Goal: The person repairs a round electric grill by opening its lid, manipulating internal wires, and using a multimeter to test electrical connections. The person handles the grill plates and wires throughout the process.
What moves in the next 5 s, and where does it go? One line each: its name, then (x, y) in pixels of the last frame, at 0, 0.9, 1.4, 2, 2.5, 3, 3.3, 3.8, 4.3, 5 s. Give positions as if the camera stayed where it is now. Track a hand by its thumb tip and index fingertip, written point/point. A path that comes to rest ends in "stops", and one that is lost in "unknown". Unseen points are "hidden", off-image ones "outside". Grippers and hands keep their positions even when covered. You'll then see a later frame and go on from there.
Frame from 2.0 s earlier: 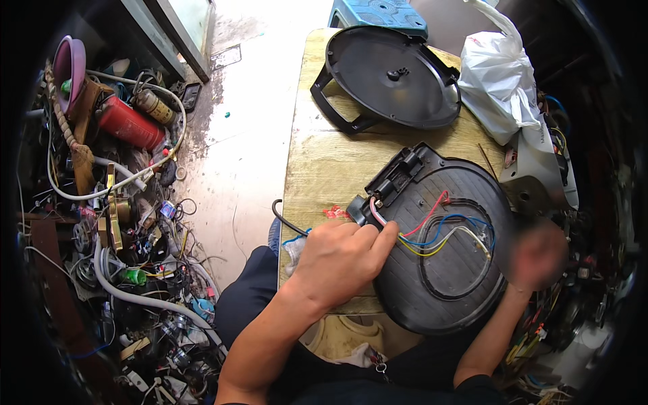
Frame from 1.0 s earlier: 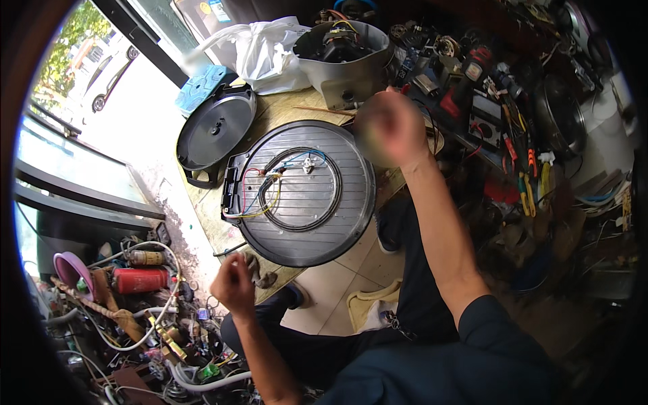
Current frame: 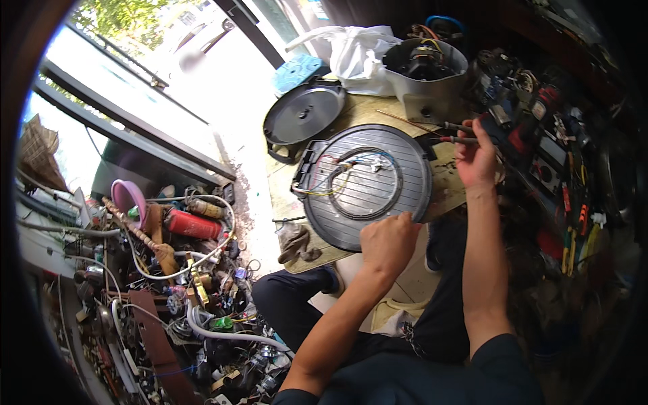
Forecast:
round electric grill with hinged lid: (364, 187) (364, 188) (363, 188) (362, 173) (355, 188) (350, 185) (351, 187) (349, 187) (346, 188) (342, 191)
red and black multimeter probes: (458, 133) (457, 132) (459, 135) (460, 140) (466, 142) (481, 146) (481, 147) (484, 148) (491, 186) (492, 214)
left hand: (419, 226)/(406, 224) (417, 227)/(405, 230) (417, 226)/(405, 230) (397, 200)/(385, 200) (224, 132)/(230, 135) (185, 122)/(189, 127) (180, 124)/(186, 128) (179, 128)/(186, 132) (176, 131)/(186, 138) (182, 141)/(192, 149)
right hand: (478, 121)/(468, 123) (476, 120)/(464, 121) (475, 121)/(466, 125) (473, 124)/(466, 130) (481, 127)/(473, 131) (500, 131)/(488, 136) (500, 131)/(487, 136) (505, 135)/(492, 137) (510, 165)/(493, 169) (511, 193)/(495, 199)

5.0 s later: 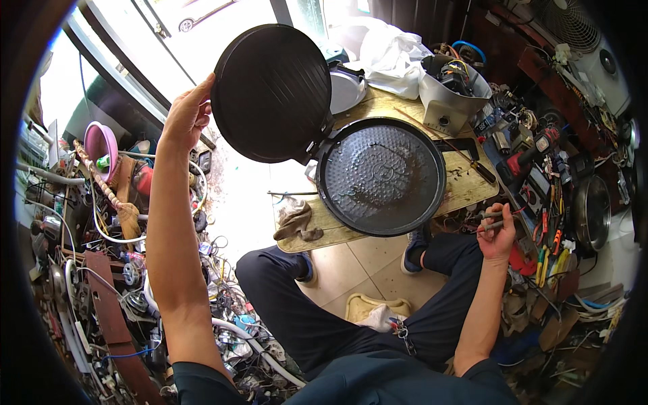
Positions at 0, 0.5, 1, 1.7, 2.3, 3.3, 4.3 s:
round electric grill with hinged lid: (367, 172) (372, 172) (377, 169) (383, 166) (415, 150) (380, 145) (380, 145)
red and black multimeter probes: (491, 220) (434, 262) (365, 271) (368, 260) (418, 209) (425, 222) (422, 215)
left hand: (210, 75)/(215, 89) (208, 80)/(217, 89) (193, 86)/(201, 91) (182, 91)/(198, 100) (281, 109)/(288, 110) (298, 132)/(294, 133) (299, 138)/(300, 154)
right hand: (509, 204)/(497, 207) (441, 242)/(427, 237) (373, 253)/(362, 240) (380, 238)/(376, 244) (424, 189)/(421, 201) (430, 201)/(419, 196) (426, 194)/(430, 206)

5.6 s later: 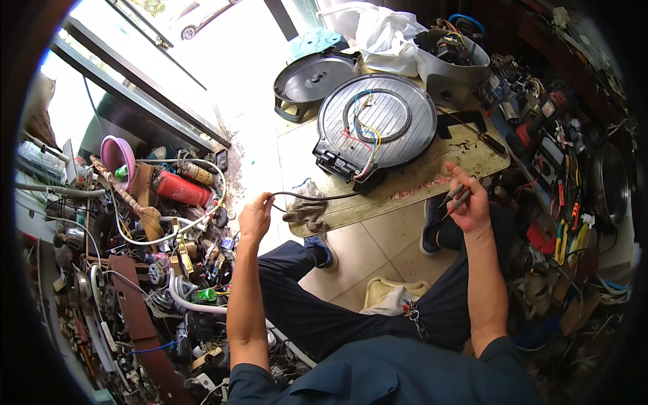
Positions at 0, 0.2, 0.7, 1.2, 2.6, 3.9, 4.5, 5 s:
red and black multimeter probes: (456, 197) (459, 196) (471, 188) (472, 188) (428, 114) (395, 97) stops
black power cord: (309, 197) (311, 189) (436, 188) (424, 220) (391, 212) stops
left hand: (273, 199)/(270, 198) (279, 204)/(274, 201) (421, 227)/(414, 226) (398, 246)/(391, 235) (374, 158)/(365, 155) (362, 155)/(364, 158) (356, 154)/(359, 153) (367, 164)/(369, 159)
right hand: (465, 176)/(448, 163) (468, 174)/(452, 161) (482, 169)/(467, 156) (489, 170)/(477, 165) (441, 98)/(430, 103) (385, 92)/(385, 91) stops

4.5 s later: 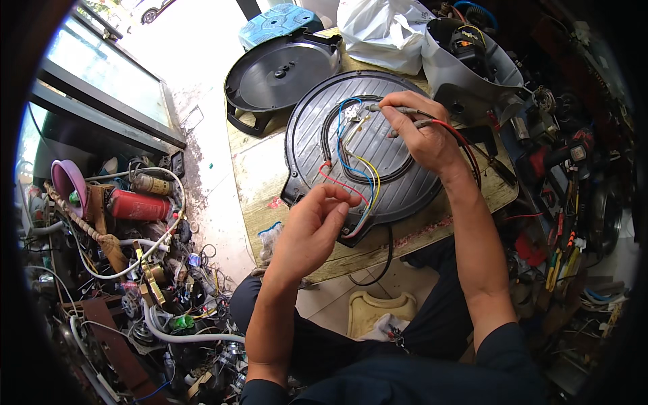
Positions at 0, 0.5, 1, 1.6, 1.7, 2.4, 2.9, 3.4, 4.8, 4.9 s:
round electric grill with hinged lid: (361, 149) (364, 147) (366, 144) (379, 150) (378, 149) (380, 146) (381, 147) (372, 145) (356, 149) (355, 149)
red and black multimeter probes: (401, 117) (401, 113) (399, 112) (390, 109) (388, 108) (389, 111) (395, 112) stops
left hand: (345, 205)/(348, 201) (359, 216)/(362, 207) (359, 216)/(359, 212) (359, 219)/(350, 209) (361, 218)/(351, 209) (359, 208)/(348, 204) (361, 210)/(350, 211) (369, 213)/(358, 205) (339, 199)/(331, 193) (339, 198)/(330, 194)
right hand: (390, 111)/(388, 108) (387, 107)/(385, 103) (384, 108)/(382, 102) (376, 108)/(376, 105) stops

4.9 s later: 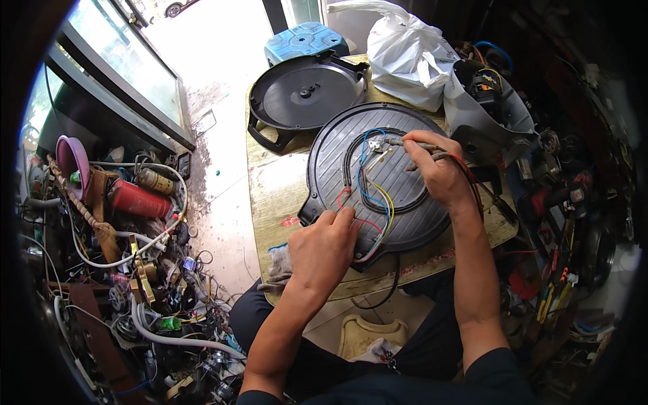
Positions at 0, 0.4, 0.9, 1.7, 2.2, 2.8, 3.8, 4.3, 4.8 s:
red and black multimeter probes: (419, 152) (418, 152) (419, 151) (410, 163) (412, 162) (409, 162) (398, 170) (390, 170) (392, 171)
left hand: (356, 224)/(348, 219) (356, 225)/(347, 221) (350, 225)/(349, 213) (407, 117)/(411, 111) (401, 117)/(405, 111) (401, 117)/(403, 112) (401, 118)/(402, 110) (396, 118)/(398, 108) (395, 120)/(396, 109)
right hand: (411, 145)/(408, 143) (410, 145)/(408, 143) (409, 146)/(407, 140) (399, 153)/(400, 149) (403, 149)/(403, 150) (401, 150)/(402, 150) (392, 154)/(395, 153) stops

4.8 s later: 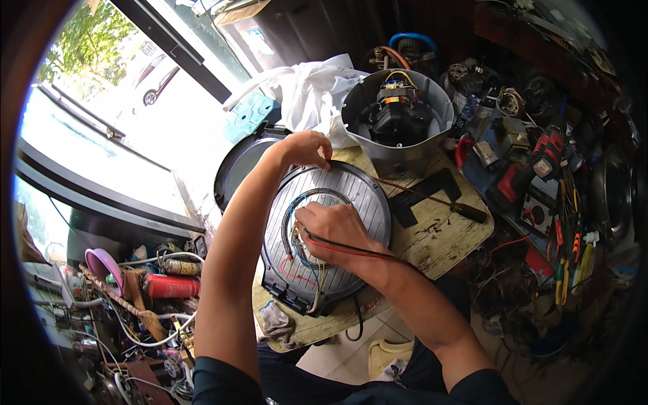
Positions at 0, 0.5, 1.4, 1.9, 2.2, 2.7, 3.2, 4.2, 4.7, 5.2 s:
round electric grill with hinged lid: (324, 235) (320, 228) (282, 243) (293, 268) (284, 293) (287, 309) (245, 294) (280, 292) (293, 294) (287, 310)
red and black multimeter probes: (309, 236) (307, 230) (231, 273) (221, 295) (211, 316) (207, 335) (219, 316) (212, 320) (208, 329) (254, 397)
left hand: (326, 171)/(326, 159) (315, 157)/(313, 144) (222, 164)/(213, 148) (177, 207)/(167, 197) (153, 243)/(142, 240) (146, 282)/(133, 278) (167, 231)/(153, 217) (158, 244)/(148, 231) (148, 263)/(137, 255) (147, 279)/(135, 274)
right hand: (302, 225)/(306, 223) (297, 222)/(297, 216) (242, 293)/(247, 293) (234, 322)/(237, 314) (229, 342)/(230, 333) (228, 358)/(229, 352) (240, 329)/(226, 321) (230, 342)/(228, 332) (232, 353)/(233, 346) outside

